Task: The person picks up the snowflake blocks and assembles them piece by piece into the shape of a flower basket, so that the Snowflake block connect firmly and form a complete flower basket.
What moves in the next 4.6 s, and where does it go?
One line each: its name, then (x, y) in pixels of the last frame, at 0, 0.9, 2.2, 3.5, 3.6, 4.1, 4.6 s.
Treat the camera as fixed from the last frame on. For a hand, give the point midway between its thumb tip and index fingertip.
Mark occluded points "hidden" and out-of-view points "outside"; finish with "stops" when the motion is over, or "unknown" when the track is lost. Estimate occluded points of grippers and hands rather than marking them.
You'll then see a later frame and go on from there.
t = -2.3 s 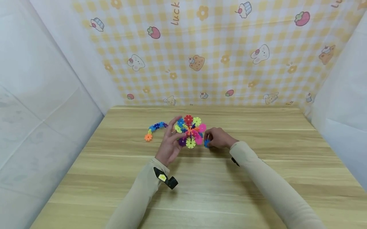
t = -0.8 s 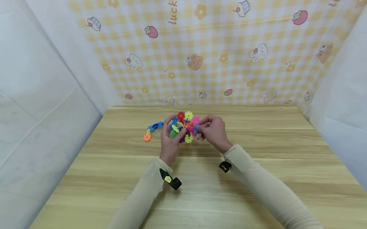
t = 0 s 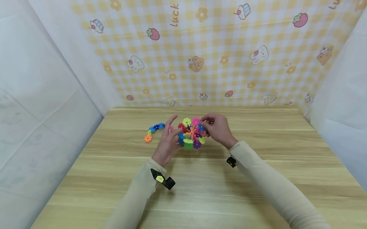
multicolored snowflake block basket body: (192, 133) (169, 131) (186, 131) (196, 134) (196, 134) (195, 133) (176, 125)
blue snowflake block: (201, 128) (174, 119) (194, 121) (202, 125) (202, 124) (201, 124) (179, 113)
blue snowflake block: hidden (188, 124) (204, 126) (208, 129) (208, 129) (206, 129) (183, 117)
left hand: (176, 121) (159, 123) (181, 125) (191, 129) (191, 129) (190, 128) (166, 119)
right hand: (198, 123) (193, 128) (202, 125) (204, 131) (204, 131) (203, 130) (199, 131)

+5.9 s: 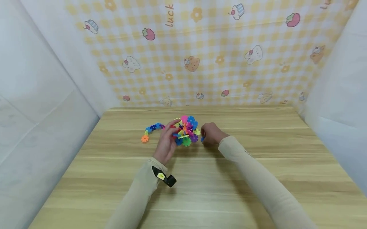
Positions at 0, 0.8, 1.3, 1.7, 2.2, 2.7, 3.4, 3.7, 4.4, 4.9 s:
multicolored snowflake block basket body: (186, 131) (186, 128) (187, 129) (188, 129) (191, 130) (201, 136) (205, 140) stops
arched snowflake block basket handle: (154, 127) (154, 127) (154, 127) (154, 127) (154, 127) (154, 127) (154, 127) (154, 126) (162, 111) (193, 106)
blue snowflake block: (191, 120) (191, 118) (193, 119) (193, 119) (196, 120) (204, 126) (204, 129) stops
blue snowflake block: (194, 124) (196, 123) (198, 123) (199, 124) (201, 125) (210, 131) stops
blue snowflake block: (203, 139) (203, 131) (199, 133) (200, 133) (201, 132) (211, 139) stops
left hand: (177, 124) (181, 125) (184, 125) (185, 126) (188, 126) (193, 132) (136, 131) (138, 139) (148, 132) (181, 128)
right hand: (201, 140) (201, 130) (199, 130) (198, 131) (201, 131) (211, 134) (193, 126) (167, 135) (172, 130) (206, 124)

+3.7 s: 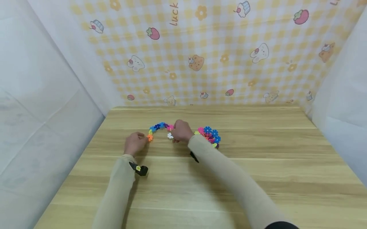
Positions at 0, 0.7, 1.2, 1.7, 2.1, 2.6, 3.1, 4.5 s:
arched snowflake block basket handle: (159, 126) (165, 111) (197, 107) (208, 114) (209, 119) (211, 121) stops
left hand: (142, 138) (152, 131) (185, 127) (192, 131) (192, 137) (193, 140) (191, 134) (195, 133)
right hand: (171, 134) (176, 129) (210, 124) (220, 127) (223, 132) (224, 135) stops

